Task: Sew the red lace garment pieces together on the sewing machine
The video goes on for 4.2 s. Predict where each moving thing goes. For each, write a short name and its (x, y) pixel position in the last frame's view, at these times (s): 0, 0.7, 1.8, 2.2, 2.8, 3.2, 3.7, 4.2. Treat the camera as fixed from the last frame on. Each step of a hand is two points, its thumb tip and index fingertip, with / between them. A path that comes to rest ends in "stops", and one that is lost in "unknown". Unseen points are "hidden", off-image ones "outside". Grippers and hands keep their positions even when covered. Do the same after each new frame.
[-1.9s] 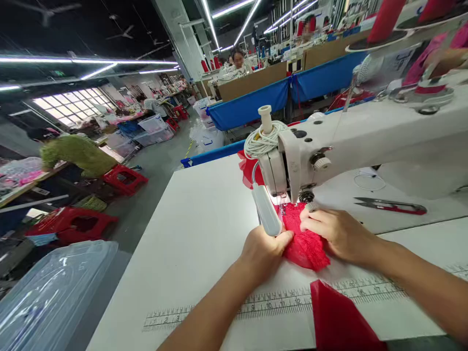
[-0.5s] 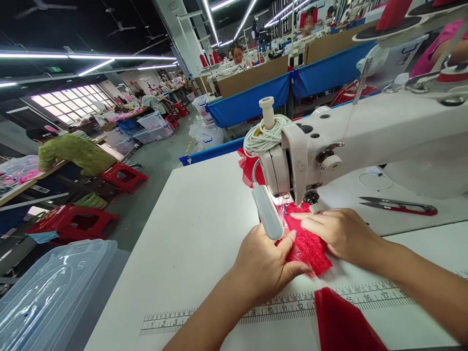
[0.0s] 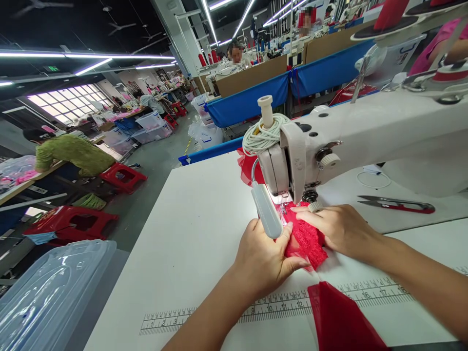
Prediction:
red lace garment piece: (305, 242) (304, 239) (306, 234) (296, 215) (301, 224) (304, 230) (302, 231) (301, 228)
red lace and mesh garment piece: (340, 320) (340, 320) (340, 320) (333, 304) (336, 313) stops
left hand: (313, 261)/(290, 228) (327, 282)/(292, 232) (280, 236)/(291, 246) (285, 238)/(298, 234) (280, 239)/(292, 241) (314, 261)/(301, 249) (334, 295)/(301, 254) (331, 284)/(300, 239)
right hand: (319, 224)/(309, 229) (330, 227)/(321, 233) (313, 238)/(298, 224) (301, 222)/(304, 232) (323, 227)/(305, 230) (335, 231)/(322, 241) (334, 230)/(319, 240) (333, 226)/(320, 237)

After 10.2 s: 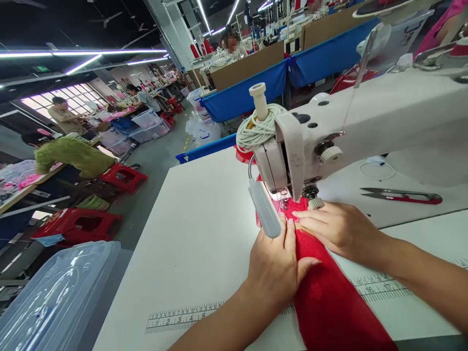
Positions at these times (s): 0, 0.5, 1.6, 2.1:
red lace garment piece: (292, 210) (292, 207) (285, 206) (283, 205)
right hand: (314, 222)/(299, 224) (313, 223)/(303, 227) (313, 217)/(304, 223) (313, 215)/(309, 224)

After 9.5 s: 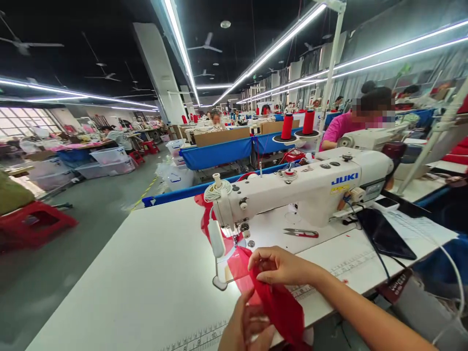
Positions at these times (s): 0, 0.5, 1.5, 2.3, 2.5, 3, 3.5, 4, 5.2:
red lace and mesh garment piece: (272, 297) (265, 307) (267, 301) (268, 300) (268, 300) (258, 293) (268, 300) (266, 306) (259, 300)
left hand: (272, 315)/(264, 290) (258, 299)/(268, 295) outside (241, 280)/(250, 289) (243, 281)/(248, 291) (243, 276)/(239, 278) (236, 281)/(243, 272) (241, 275)/(236, 288) (227, 266)/(236, 260)
right hand: (257, 283)/(251, 272) (257, 285)/(253, 283) (271, 266)/(268, 260) (262, 269)/(269, 273) (263, 267)/(268, 270) (266, 318)/(259, 325) (265, 270)/(265, 275) (248, 264)/(242, 270) (249, 265)/(240, 262)

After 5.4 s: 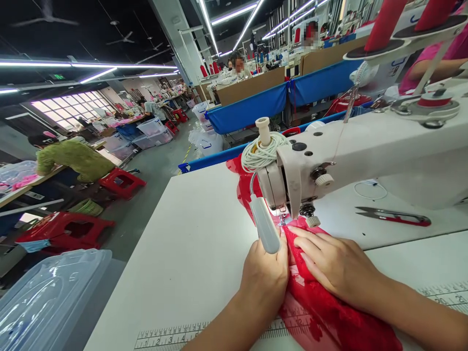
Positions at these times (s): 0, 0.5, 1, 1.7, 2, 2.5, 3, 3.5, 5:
red lace and mesh garment piece: (329, 304) (331, 307) (333, 309) (334, 306) (333, 305) (333, 303) (334, 300) (331, 298) (328, 285)
left hand: (277, 250)/(287, 241) (276, 250)/(287, 250) (281, 249)/(286, 251) (276, 246)/(282, 244) (280, 247)/(283, 247) (286, 255)/(292, 260) (324, 305)/(296, 251) (325, 307)/(294, 246) (316, 294)/(294, 245)
right hand: (310, 252)/(293, 243) (307, 248)/(294, 242) (307, 246)/(294, 241) (307, 244)/(292, 239) (307, 242)/(292, 239) (313, 253)/(292, 240) (327, 253)/(299, 243) (323, 249)/(296, 238) (319, 243)/(302, 247)

